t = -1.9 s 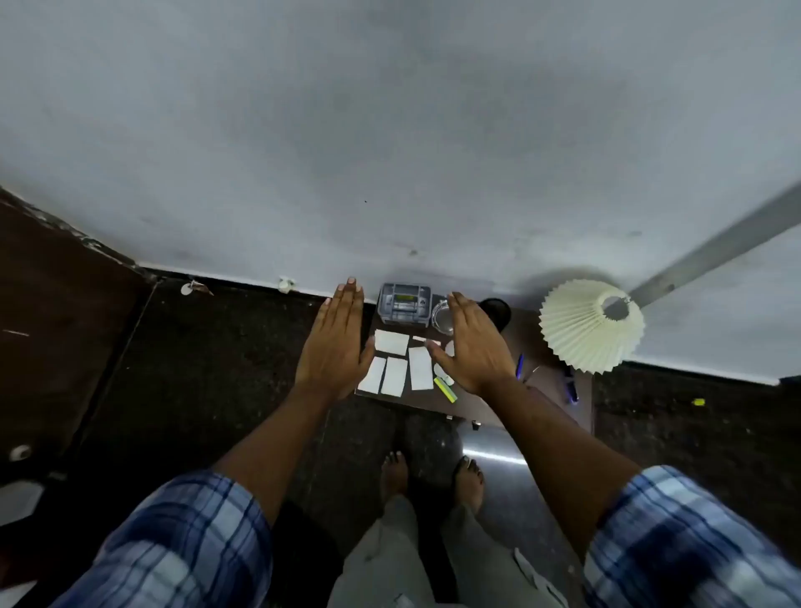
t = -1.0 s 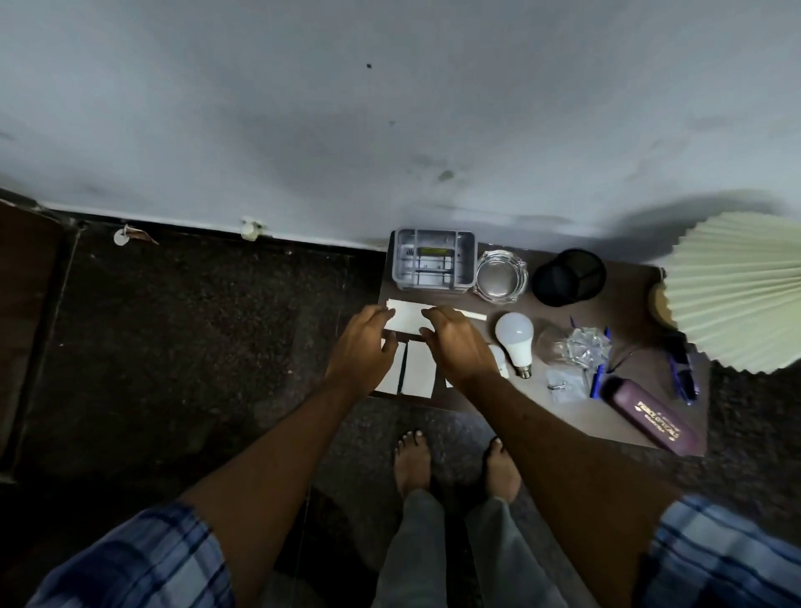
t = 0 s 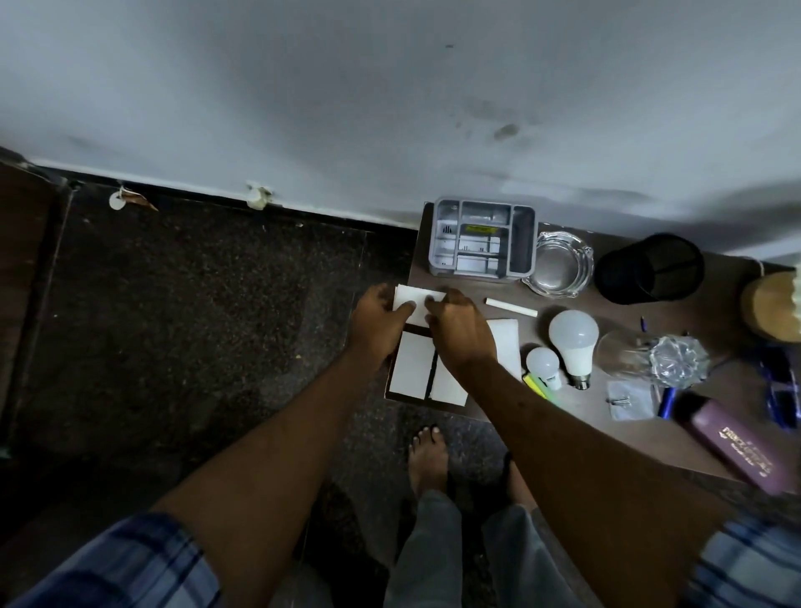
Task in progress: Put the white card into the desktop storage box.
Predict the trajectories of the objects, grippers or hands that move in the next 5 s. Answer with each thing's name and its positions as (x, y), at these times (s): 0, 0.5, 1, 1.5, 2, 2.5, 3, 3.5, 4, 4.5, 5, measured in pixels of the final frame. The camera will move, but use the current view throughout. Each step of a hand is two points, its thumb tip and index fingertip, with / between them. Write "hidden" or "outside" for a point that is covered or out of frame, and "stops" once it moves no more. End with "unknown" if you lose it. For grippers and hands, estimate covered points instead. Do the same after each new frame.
white paper card: (418, 306) (423, 311) (455, 318) (497, 205) (494, 190) (496, 191) (487, 204) stops
white paper card: (412, 365) (412, 365) (412, 365) (412, 365) (412, 365) (412, 365) (412, 365) (412, 365) (412, 366) (406, 354) (407, 341)
left hand: (408, 305)/(396, 292) (405, 312)/(401, 309) (437, 310)/(443, 303) (479, 216)/(476, 212) (474, 192)/(469, 184) (475, 200)/(472, 188) (461, 196)/(470, 184) (429, 253)/(431, 239) (396, 349)/(391, 342) (394, 346)/(391, 343) (392, 337)/(392, 336)
right hand: (435, 315)/(430, 298) (432, 317)/(433, 292) (464, 322)/(467, 309) (506, 208)/(509, 206) (506, 195)/(511, 192) (511, 197)/(515, 186) (500, 213)/(502, 197) (481, 246)/(487, 235) (422, 355)/(425, 339) (413, 356)/(415, 328) (421, 348)/(430, 325)

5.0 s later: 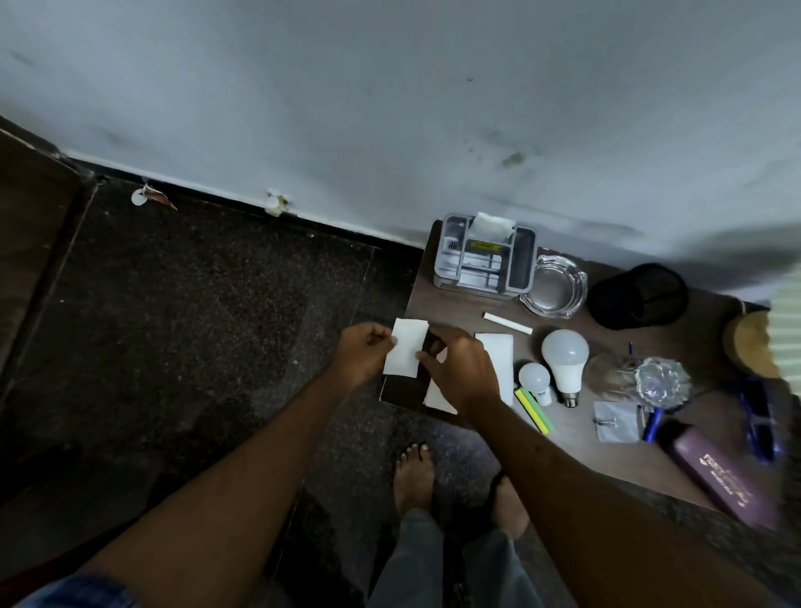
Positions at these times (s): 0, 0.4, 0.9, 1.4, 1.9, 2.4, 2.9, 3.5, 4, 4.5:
white paper card: (405, 347) (448, 318) (495, 240) (497, 237) (486, 245) stops
white paper card: (438, 390) (438, 390) (438, 390) (438, 390) (438, 390) (438, 390) (438, 390) (445, 378) (407, 350) (403, 328)
left hand: (392, 341)/(392, 340) (431, 315)/(436, 314) (477, 232)/(478, 227) (472, 236)/(479, 218) (472, 241)/(469, 228) (468, 240)/(474, 227) (439, 270)/(450, 257) (406, 365)/(398, 347) (396, 346)/(393, 342) (392, 325)/(391, 323)
right hand: (419, 353)/(430, 333) (460, 328)/(466, 302) (510, 247)/(517, 243) (511, 240)/(511, 228) (493, 251)/(490, 239) (496, 249)/(490, 241) (492, 265)/(497, 256) (450, 381)/(456, 352) (412, 355)/(412, 325) (424, 339)/(421, 319)

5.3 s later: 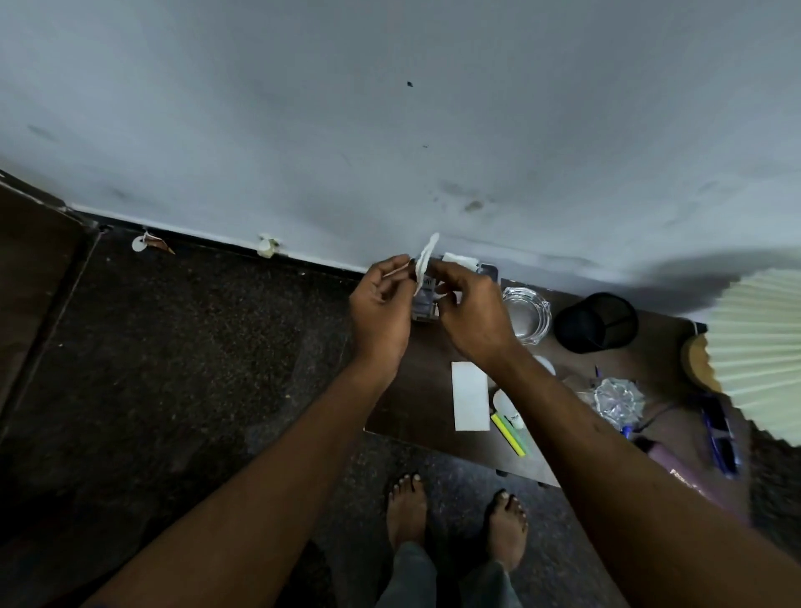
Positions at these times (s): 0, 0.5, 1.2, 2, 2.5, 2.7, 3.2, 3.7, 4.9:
white paper card: (425, 259) (425, 262) (418, 287) stops
white paper card: (471, 396) (471, 396) (471, 396) (443, 380) (386, 373) (387, 377) (398, 368) (467, 343) (499, 256)
left hand: (411, 282)/(408, 264) (414, 277)/(409, 260) (386, 309)/(380, 295) (386, 380)/(389, 372) (376, 372)/(380, 370) (379, 370)/(382, 368) (380, 366)/(384, 362) (437, 336)/(440, 321) (478, 293)/(485, 257)
right hand: (452, 294)/(427, 263) (450, 288)/(424, 263) (441, 301)/(434, 283) (428, 413)/(434, 369) (382, 405)/(381, 355) (393, 385)/(382, 353) (408, 378)/(423, 346) (470, 337)/(480, 355) (514, 280)/(502, 260)

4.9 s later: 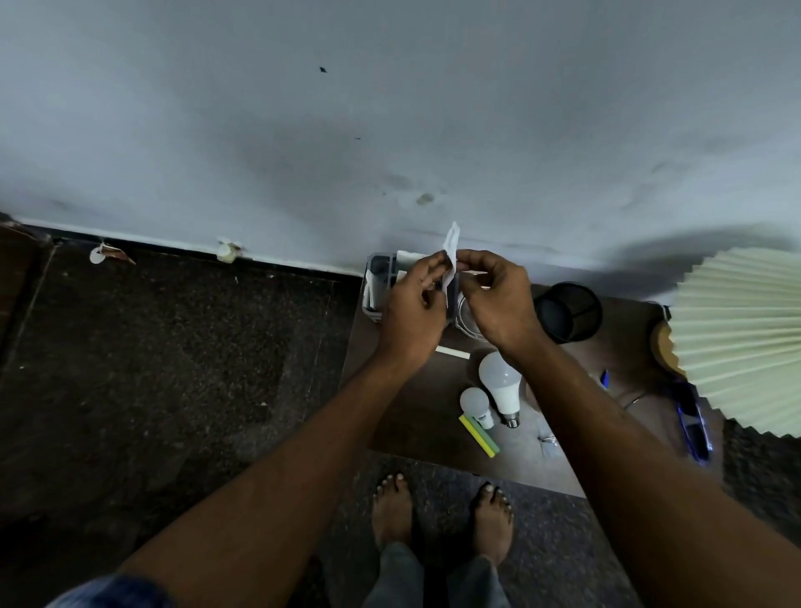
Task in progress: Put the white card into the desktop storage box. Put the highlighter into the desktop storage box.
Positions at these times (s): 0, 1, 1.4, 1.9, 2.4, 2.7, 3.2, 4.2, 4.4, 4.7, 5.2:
white paper card: (451, 253) (438, 279) stops
white chalk stick: (452, 352) (452, 352) (432, 347) (423, 351) (420, 294) (406, 295) (397, 302) stops
yellow highlighter stick: (477, 436) (477, 436) (477, 436) (477, 436) (477, 436) (477, 436) (477, 436) (477, 436) (474, 431) (458, 441) (447, 417)
left hand: (432, 293)/(437, 255) (414, 347)/(421, 332) (413, 371)/(412, 348) (414, 364)/(416, 347) (383, 321)/(393, 304) (382, 341)/(390, 329) (395, 384)/(403, 374) (442, 429)/(447, 416) (437, 433)/(444, 421) (433, 434)/(439, 425) (423, 419)/(431, 403)
right hand: (469, 277)/(456, 257) (457, 344)/(451, 338) (436, 357)/(435, 346) (431, 359)/(427, 345) (421, 303)/(420, 287) (405, 302)/(405, 288) (402, 310)/(409, 293) (465, 458)/(470, 432) (472, 473)/(480, 437) (464, 475)/(469, 448) (447, 427)/(453, 419)

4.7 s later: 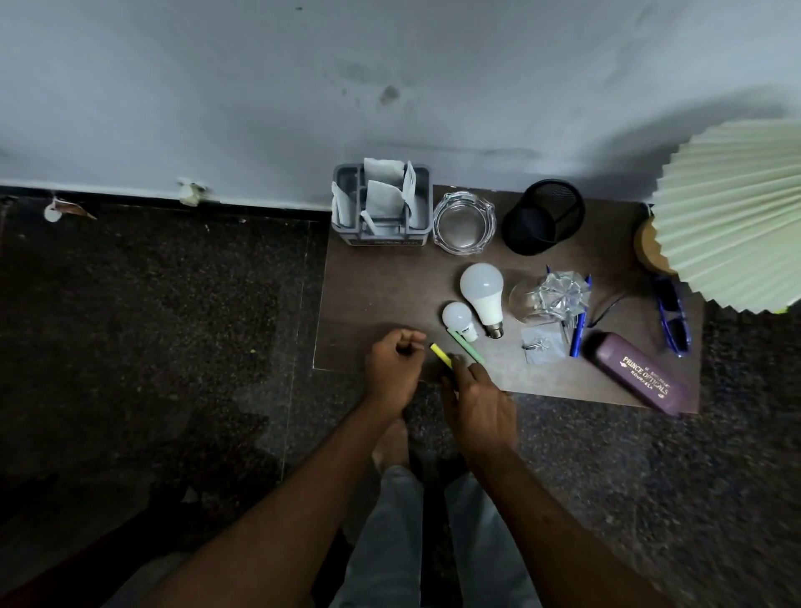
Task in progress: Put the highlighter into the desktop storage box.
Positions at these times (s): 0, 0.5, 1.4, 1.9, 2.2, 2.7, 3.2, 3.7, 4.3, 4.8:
yellow highlighter stick: (443, 357) (429, 333) (372, 205) (377, 224) stops
green highlighter stick: (468, 347) hidden hidden hidden hidden (463, 342) (459, 351) (433, 329) (374, 198) (391, 207)
left hand: (417, 352)/(422, 343) (405, 336)/(412, 319) (368, 275)/(371, 259) (384, 299)/(385, 282) (422, 344)/(427, 325) (448, 352)/(449, 334) (441, 360)/(436, 344) (420, 349)/(426, 331) (360, 235)/(364, 202) (380, 236)/(379, 201)
right hand: (450, 388)/(454, 362) (429, 341)/(435, 334) (376, 215)/(387, 215) (393, 241)/(399, 243) (448, 344)/(451, 337) (470, 361)/(476, 350) (459, 367)/(468, 350) (435, 348)/(444, 342) (378, 210)/(386, 202) (391, 217)/(399, 213)

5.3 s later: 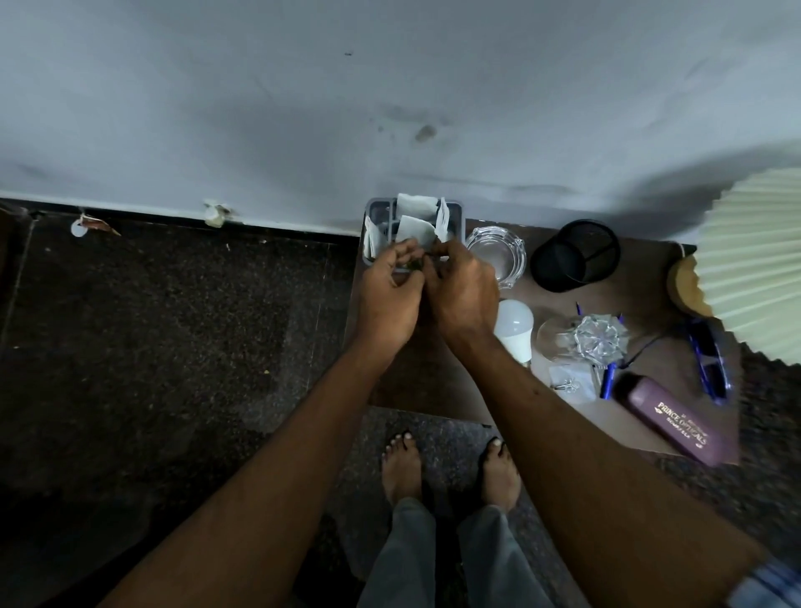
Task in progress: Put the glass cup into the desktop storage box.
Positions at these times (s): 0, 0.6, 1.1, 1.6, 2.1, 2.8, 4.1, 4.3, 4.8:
clear glass cup: (587, 338) (587, 338) (587, 338) (588, 339) (589, 341) (561, 335) (515, 227) (507, 232) (504, 240)
left hand: (416, 275)/(414, 242) (454, 311)/(466, 288) (538, 349)/(546, 333) (581, 319)/(589, 317) (591, 316)/(593, 321) (578, 316)/(566, 318) (521, 265)/(500, 208) (505, 272)/(488, 219) (509, 266)/(501, 218)
right hand: (425, 256)/(434, 250) (467, 305)/(477, 296) (568, 354)/(583, 343) (641, 327)/(626, 333) (637, 303)/(591, 335) (592, 341)/(599, 308) (497, 257)/(535, 201) (494, 265)/(526, 209) (494, 274)/(529, 214)

